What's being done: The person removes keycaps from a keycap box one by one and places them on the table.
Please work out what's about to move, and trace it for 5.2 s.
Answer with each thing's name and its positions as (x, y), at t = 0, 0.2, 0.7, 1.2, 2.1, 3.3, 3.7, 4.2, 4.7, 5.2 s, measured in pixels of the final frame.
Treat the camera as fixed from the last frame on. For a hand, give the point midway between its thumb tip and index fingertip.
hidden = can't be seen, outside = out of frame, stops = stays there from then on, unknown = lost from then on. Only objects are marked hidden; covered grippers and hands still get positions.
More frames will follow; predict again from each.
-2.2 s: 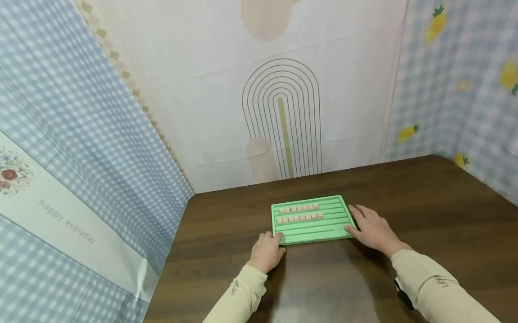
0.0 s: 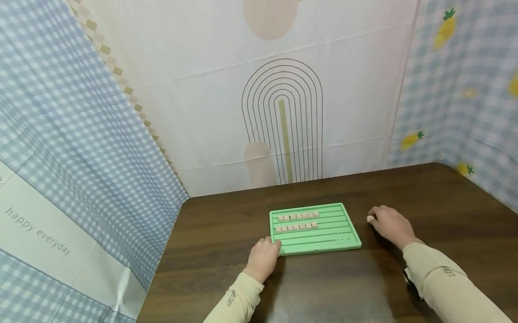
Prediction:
pale pink keycap: (314, 224) (314, 224) (314, 224) (314, 224) (314, 224) (328, 215) (375, 209) (388, 221) stops
right hand: (368, 219) (372, 221) (374, 223) (370, 219) (314, 224) (328, 215) (373, 210) (387, 222) (386, 223) (377, 213)

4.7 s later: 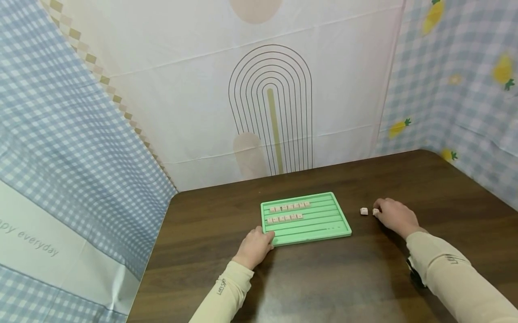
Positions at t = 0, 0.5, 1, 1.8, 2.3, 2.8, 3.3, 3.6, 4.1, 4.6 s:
pale pink keycap: (299, 216) (299, 216) (299, 216) (298, 216) (298, 216) (313, 209) (370, 201) (387, 211) (384, 213) hidden
right hand: (375, 211) (366, 202) (315, 206) (297, 214) (297, 215) (314, 207) (368, 201) (386, 210) (383, 213) (374, 203)

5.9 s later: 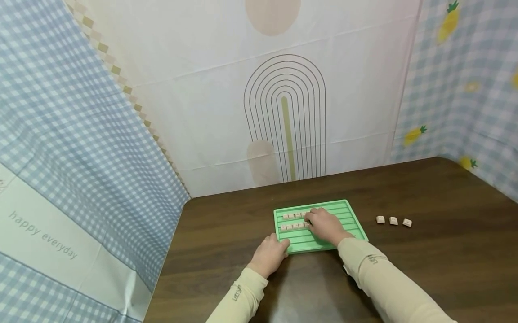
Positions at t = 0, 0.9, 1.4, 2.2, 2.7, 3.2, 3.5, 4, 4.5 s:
pale pink keycap: (307, 224) (309, 224) (357, 211) (375, 229) stops
right hand: (307, 225) (309, 221) (356, 211) (376, 230) (372, 224) (332, 221) (308, 222) (301, 224) (301, 224)

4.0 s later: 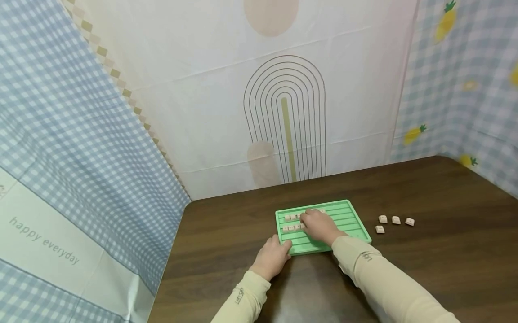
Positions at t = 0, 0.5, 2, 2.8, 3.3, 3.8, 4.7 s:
pale pink keycap: (303, 226) (303, 226) (391, 221) (388, 229) stops
right hand: (304, 225) (304, 225) (389, 222) (387, 227) (388, 225) (339, 219) (298, 225)

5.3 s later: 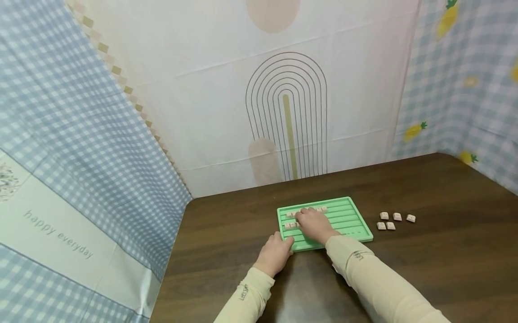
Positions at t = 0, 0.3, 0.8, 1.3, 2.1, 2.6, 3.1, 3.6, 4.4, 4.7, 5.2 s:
pale pink keycap: (298, 224) (301, 222) (357, 211) (400, 224) stops
pale pink keycap: (293, 226) (293, 226) (293, 226) (293, 226) (293, 226) (293, 226) (293, 226) (293, 225) (293, 226) (299, 221) (343, 206)
right hand: (298, 223) (301, 219) (356, 211) (400, 224) (399, 224) (362, 214) (300, 221) (293, 225) (294, 224) (300, 221) (343, 206)

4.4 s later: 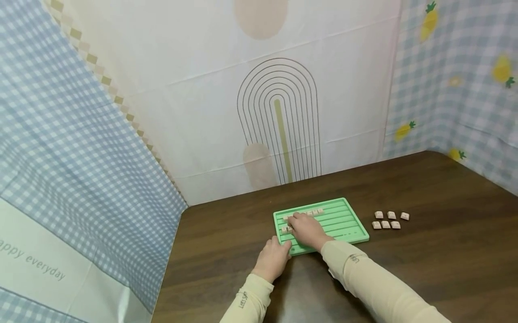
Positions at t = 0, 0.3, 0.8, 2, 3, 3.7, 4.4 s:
pale pink keycap: (290, 229) (296, 224) (338, 206) (409, 226) stops
right hand: (291, 227) (296, 223) (338, 207) (409, 228) (339, 212) (285, 228) (285, 228)

